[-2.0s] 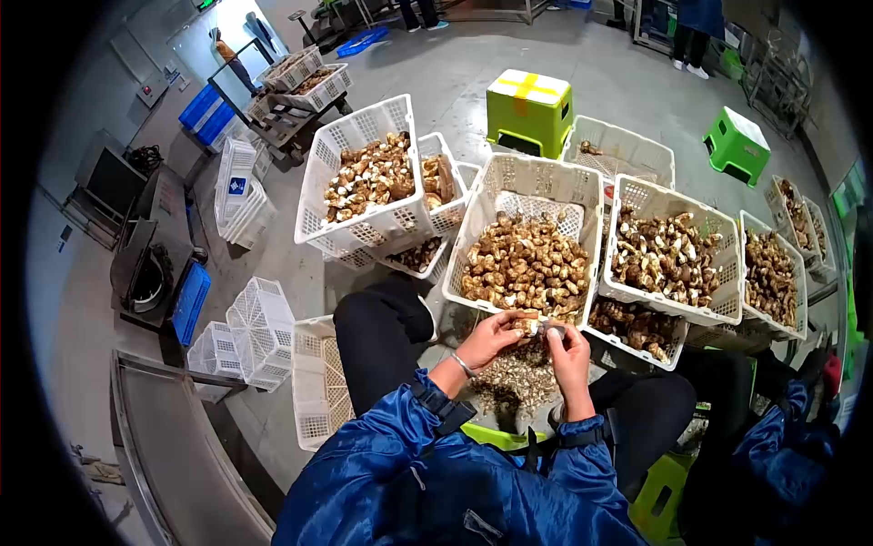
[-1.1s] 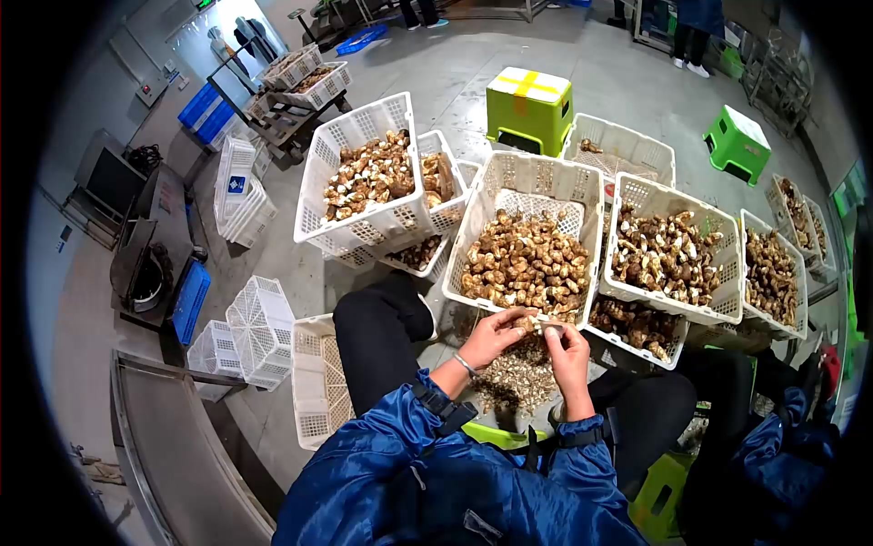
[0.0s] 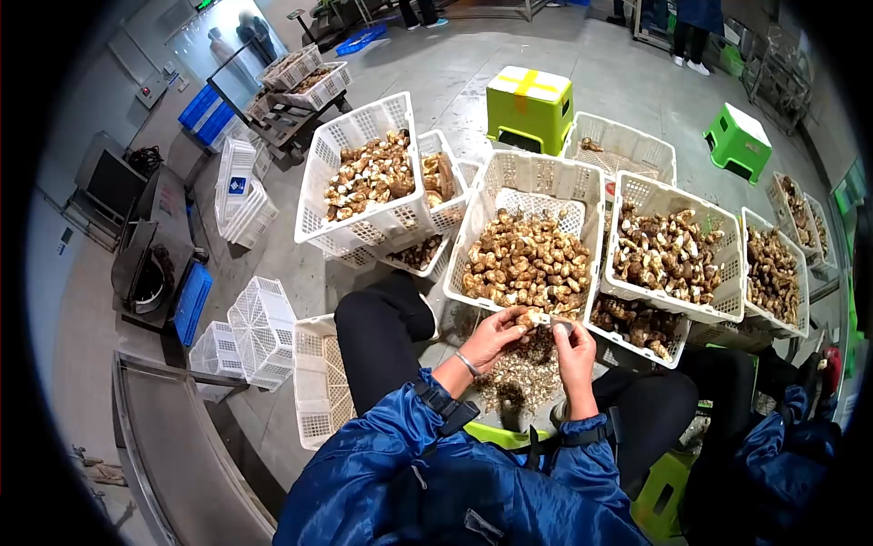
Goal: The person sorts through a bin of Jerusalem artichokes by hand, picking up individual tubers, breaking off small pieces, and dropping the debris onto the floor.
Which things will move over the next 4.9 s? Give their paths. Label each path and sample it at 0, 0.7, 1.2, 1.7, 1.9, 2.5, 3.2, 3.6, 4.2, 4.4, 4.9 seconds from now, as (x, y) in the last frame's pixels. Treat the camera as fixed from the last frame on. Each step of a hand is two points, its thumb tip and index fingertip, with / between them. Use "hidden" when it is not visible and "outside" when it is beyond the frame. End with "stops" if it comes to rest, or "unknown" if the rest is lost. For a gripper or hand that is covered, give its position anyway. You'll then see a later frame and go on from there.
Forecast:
brown and white tuber: (532, 318) (529, 329) (528, 333) (527, 329) (527, 330) (499, 296) hidden hidden hidden hidden hidden
brown and white tuber: hidden hidden hidden hidden hidden hidden hidden (512, 250) (538, 319) stops
left hand: (523, 326)/(526, 310) (524, 341)/(528, 315) (520, 345)/(530, 317) (522, 340)/(528, 310) (520, 341)/(527, 311) (491, 299)/(500, 281) (501, 257)/(505, 256) (521, 254)/(520, 252) (534, 325)/(539, 317) (533, 331)/(537, 322) (525, 321)/(532, 318)

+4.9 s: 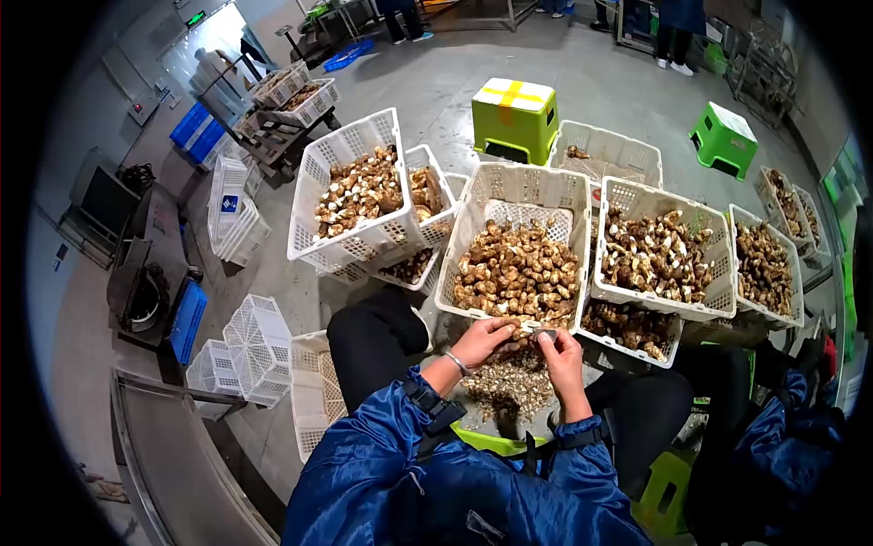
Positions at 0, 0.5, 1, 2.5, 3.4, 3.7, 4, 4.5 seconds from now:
brown and white tuber: hidden hidden hidden hidden (509, 302) (507, 321) (519, 328) (523, 326)
left hand: (513, 328)/(521, 326) (519, 334)/(521, 323) (515, 329)/(520, 328) (472, 270)/(473, 269) (499, 297)/(502, 289) (502, 315)/(506, 309) (516, 333)/(522, 321) (522, 335)/(523, 320)

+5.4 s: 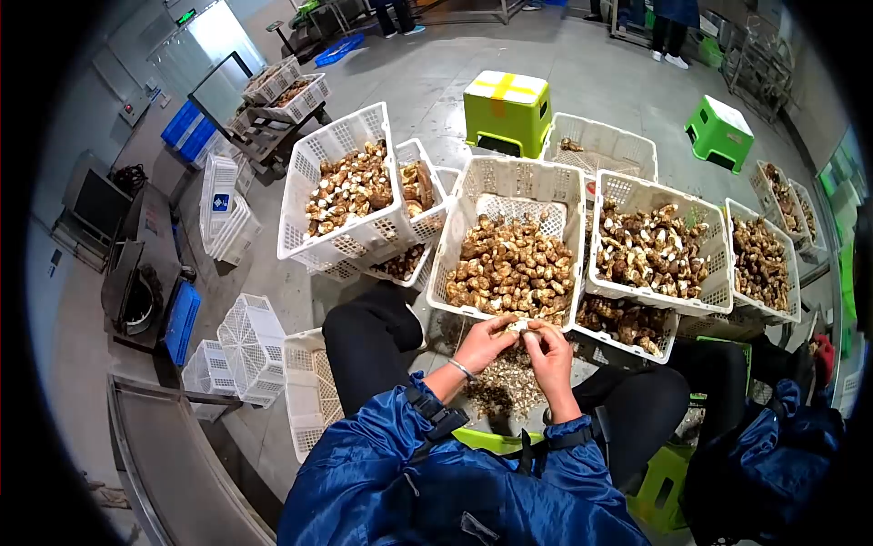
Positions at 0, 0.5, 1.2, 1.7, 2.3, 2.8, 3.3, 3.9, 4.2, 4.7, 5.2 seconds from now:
brown and white tuber: (516, 326) (515, 328) (518, 332) (514, 334) (507, 339) (508, 340) (505, 343) (504, 350) (505, 354) (506, 359) (517, 325)
left hand: (516, 334)/(517, 320) (513, 329)/(519, 323) (514, 331)/(520, 325) (511, 328)/(517, 331) (506, 328)/(515, 331) (507, 326)/(516, 332) (507, 330)/(517, 332) (511, 339)/(517, 345) (514, 346)/(517, 351) (516, 354)/(518, 357) (502, 319)/(500, 304)
right hand: (533, 335)/(533, 330) (531, 334)/(532, 328) (537, 331)/(535, 328) (534, 334)/(534, 330) (528, 340)/(529, 338) (531, 338)/(531, 334) (527, 345)/(528, 341) (528, 343)/(526, 337) (522, 351)/(522, 348) (525, 351)/(524, 349) (528, 344)/(533, 342)

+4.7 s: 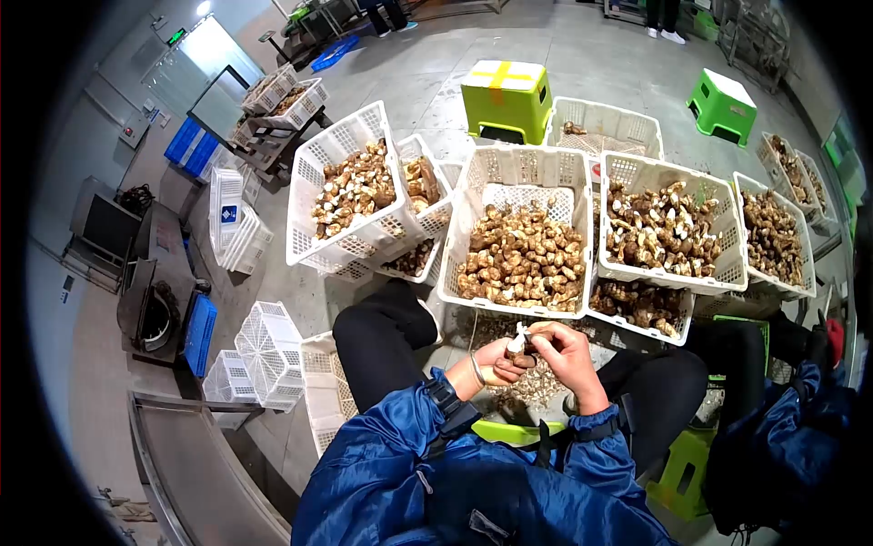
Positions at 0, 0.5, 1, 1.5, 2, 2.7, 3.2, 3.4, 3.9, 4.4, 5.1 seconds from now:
brown and white tuber: (518, 349) (526, 314) (526, 319) (523, 321) (523, 322) (453, 275) hidden hidden hidden hidden hidden
brown and white tuber: hidden hidden hidden hidden hidden hidden hidden hidden (517, 287) (527, 323) (519, 325)
small paring knife: (525, 330) (537, 324) (544, 319) (537, 321) (541, 320) (554, 319) (536, 323) (531, 326) (546, 307) (548, 322) (541, 326)
left hand: (528, 343)/(530, 347) (512, 309)/(509, 294) (516, 313)/(518, 306) (515, 315)/(514, 304) (516, 316)/(514, 306) (435, 244)/(452, 256) (502, 264)/(495, 253) (510, 269)/(507, 260) (506, 283)/(517, 280) (517, 328)/(523, 321) (505, 320)/(518, 324)
right hand: (536, 340)/(534, 338) (539, 333)/(543, 331) (546, 328)/(548, 325) (542, 326)/(546, 326) (544, 328)/(544, 324) (552, 324)/(553, 323) (535, 328)/(543, 331) (530, 328)/(535, 331) (548, 313)/(547, 306) (552, 327)/(548, 328) (545, 330)/(543, 334)

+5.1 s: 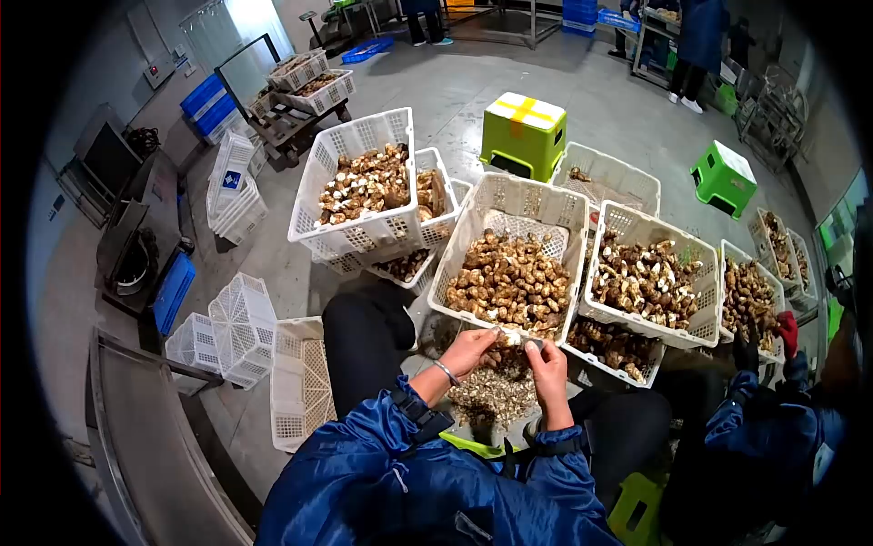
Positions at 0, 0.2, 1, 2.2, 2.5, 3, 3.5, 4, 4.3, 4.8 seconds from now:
left hand: (494, 331)/(505, 337) (491, 329)/(503, 331) (500, 348)/(502, 325) (497, 343)/(504, 337) (503, 347)/(506, 336) (499, 342)/(504, 336) stops

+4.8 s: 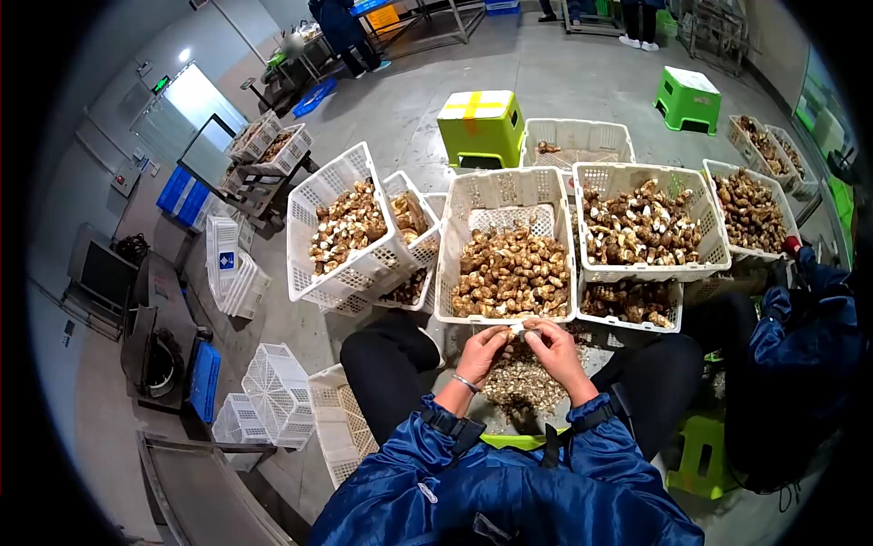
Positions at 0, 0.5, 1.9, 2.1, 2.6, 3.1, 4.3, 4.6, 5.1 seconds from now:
brown and white tuber: (511, 332) (510, 338) (367, 231) hidden hidden hidden hidden hidden hidden
brown and white tuber: hidden hidden hidden hidden hidden (494, 290) (504, 331) stops
left hand: (504, 334)/(509, 329) (500, 334)/(508, 333) (346, 235)/(373, 228) (451, 261)/(449, 260) (485, 299)/(482, 298) (501, 294)/(500, 280) (509, 338)/(505, 321) (506, 334)/(505, 321) (506, 330)/(505, 319)

